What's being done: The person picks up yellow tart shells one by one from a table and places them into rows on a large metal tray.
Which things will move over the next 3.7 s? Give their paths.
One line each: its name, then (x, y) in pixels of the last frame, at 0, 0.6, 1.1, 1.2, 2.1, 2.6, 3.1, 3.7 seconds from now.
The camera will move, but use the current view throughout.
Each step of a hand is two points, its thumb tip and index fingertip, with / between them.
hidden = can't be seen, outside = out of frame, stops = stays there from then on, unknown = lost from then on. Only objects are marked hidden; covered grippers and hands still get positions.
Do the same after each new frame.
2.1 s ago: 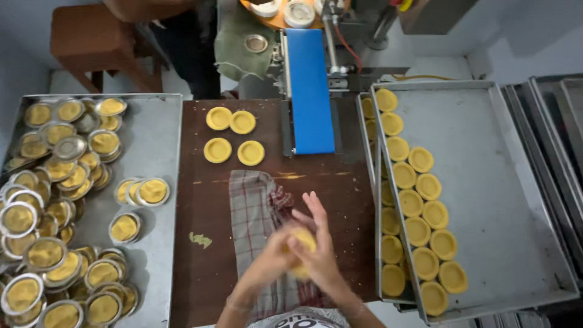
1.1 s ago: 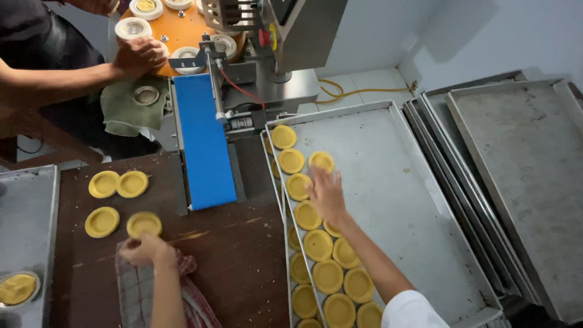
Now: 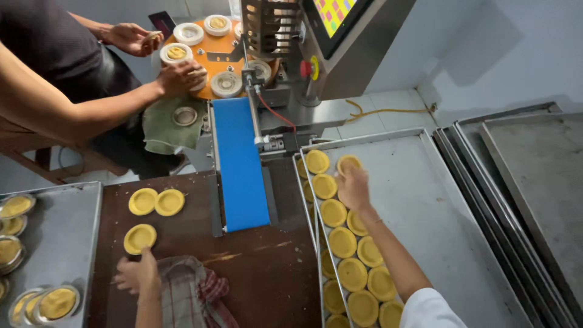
yellow tart shell: (140, 239) (232, 288) outside outside outside hidden hidden outside
yellow tart shell: (169, 202) (169, 202) (169, 202) (169, 202) (169, 202) (169, 202) (193, 222) outside
left hand: (145, 252)/(124, 265) (219, 287)/(225, 276) outside outside (230, 322)/(227, 311) (174, 217)/(170, 222) (183, 232)/(182, 230) outside
right hand: (338, 177)/(343, 179) outside/(284, 294) outside/(330, 322) outside/(332, 327) outside outside unknown

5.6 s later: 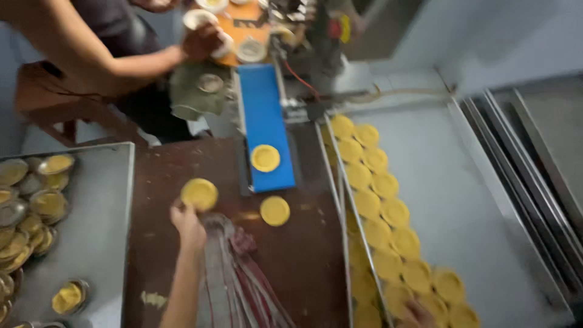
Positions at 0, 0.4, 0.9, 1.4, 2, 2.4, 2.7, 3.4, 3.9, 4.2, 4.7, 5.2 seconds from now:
yellow tart shell: (199, 195) outside (436, 245) (427, 252) stops
yellow tart shell: (275, 211) (275, 211) (275, 211) (275, 211) (275, 211) (275, 211) (275, 211) (263, 229) (399, 326) outside (403, 242) (416, 188)
yellow tart shell: (265, 158) (265, 158) (265, 158) (292, 260) outside outside outside (420, 223) stops
left hand: (197, 206)/(187, 206) (365, 324)/(359, 307) (276, 234)/(256, 231) (286, 265)/(281, 256) outside/(394, 316) outside/(405, 317) (393, 318)/(378, 298) (256, 233)/(239, 228) (390, 326)/(383, 296) outside/(390, 302) (339, 240)/(324, 226) (274, 218)/(259, 218)

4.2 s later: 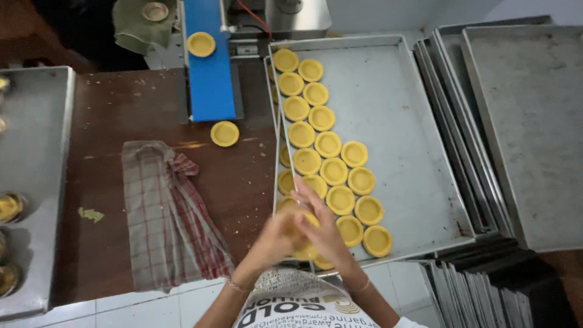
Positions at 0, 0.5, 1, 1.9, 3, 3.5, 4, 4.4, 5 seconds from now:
yellow tart shell: (304, 225) (340, 162) (361, 116) (348, 124) stops
yellow tart shell: (224, 134) (224, 134) (229, 133) (285, 186) (348, 98) (342, 100) stops
yellow tart shell: hidden hidden hidden (216, 86) (216, 86) (218, 121) (304, 211) (311, 227) (296, 222)
left hand: (309, 226)/(307, 205) (277, 160)/(266, 148) (227, 147)/(212, 146) (288, 192)/(285, 179) (227, 149)/(204, 145) (215, 162)/(211, 159) (303, 243)/(303, 215) (315, 236)/(316, 212) (310, 233)/(302, 218)
right hand: (293, 227)/(295, 185) (334, 143)/(329, 145) (336, 140)/(346, 126) (293, 221)/(316, 180) (363, 90)/(357, 90) (323, 125)/(329, 110) (287, 221)/(312, 169) (300, 252)/(303, 189) (286, 239)/(294, 196)

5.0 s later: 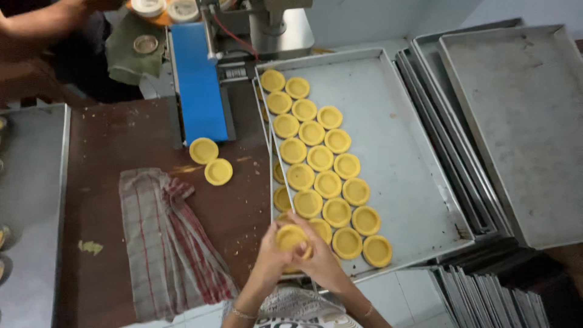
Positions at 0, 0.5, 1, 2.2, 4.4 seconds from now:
yellow tart shell: (218, 171) (218, 171) (222, 192) (319, 243) (313, 73)
yellow tart shell: (292, 241) (319, 110) (323, 94) stops
yellow tart shell: (203, 150) (203, 150) (203, 150) (203, 150) (310, 222)
left hand: (310, 250)/(301, 235) (223, 181)/(210, 188) (223, 206)/(220, 197) (319, 258)/(319, 236) (312, 260)/(317, 235)
right hand: (285, 259)/(291, 214) (326, 101)/(324, 102) (306, 121)/(312, 106) (313, 249)/(309, 218) (304, 215)/(319, 201)

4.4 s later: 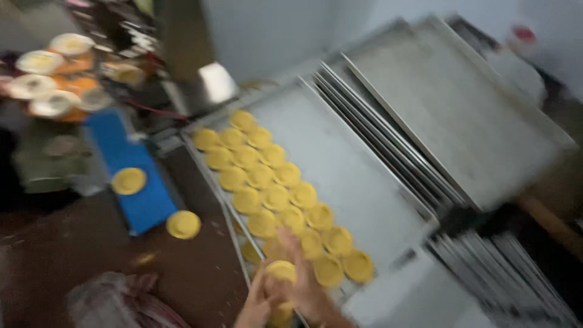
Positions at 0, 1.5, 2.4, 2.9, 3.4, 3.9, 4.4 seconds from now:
yellow tart shell: (281, 274) (368, 226) (363, 240) stops
yellow tart shell: (183, 224) (183, 224) (284, 321) (287, 302) (295, 300) (349, 203) (343, 216)
yellow tart shell: (128, 180) (128, 180) (128, 180) (128, 180) (128, 180) (162, 247) (184, 265)
left hand: (300, 308)/(297, 277) (194, 247)/(182, 254) (305, 303)/(306, 282) (305, 298)/(306, 280) (312, 295)/(301, 276) (163, 243)/(146, 260) (192, 262)/(186, 259)
right hand: (272, 269)/(284, 248) (369, 231)/(376, 219) (279, 316)/(293, 242) (288, 310)/(282, 257) (279, 286)/(279, 270) (352, 198)/(360, 189) (329, 250)/(335, 230)

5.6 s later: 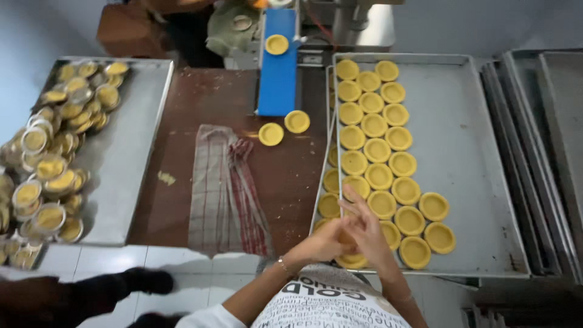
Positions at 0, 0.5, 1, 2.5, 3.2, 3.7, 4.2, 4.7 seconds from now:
yellow tart shell: (347, 237) (364, 227) (449, 166) (434, 174) stops
yellow tart shell: (271, 134) (271, 134) (280, 133) (347, 211) (438, 139) (427, 146) stops
yellow tart shell: hidden hidden hidden (280, 88) (274, 130) (323, 204) (315, 200) (404, 140)
left hand: (361, 248)/(365, 234) (345, 214)/(339, 198) (268, 142)/(250, 138) (347, 226)/(349, 204) (270, 153)/(264, 149) (321, 221)/(323, 206) (329, 215)/(324, 198) (278, 142)/(274, 140)
right hand: (343, 223)/(347, 193) (353, 214)/(357, 201) (437, 172)/(450, 169) (339, 198)/(332, 190) (409, 156)/(427, 144) (309, 209)/(329, 176) (315, 213)/(322, 182) (409, 136)/(401, 138)

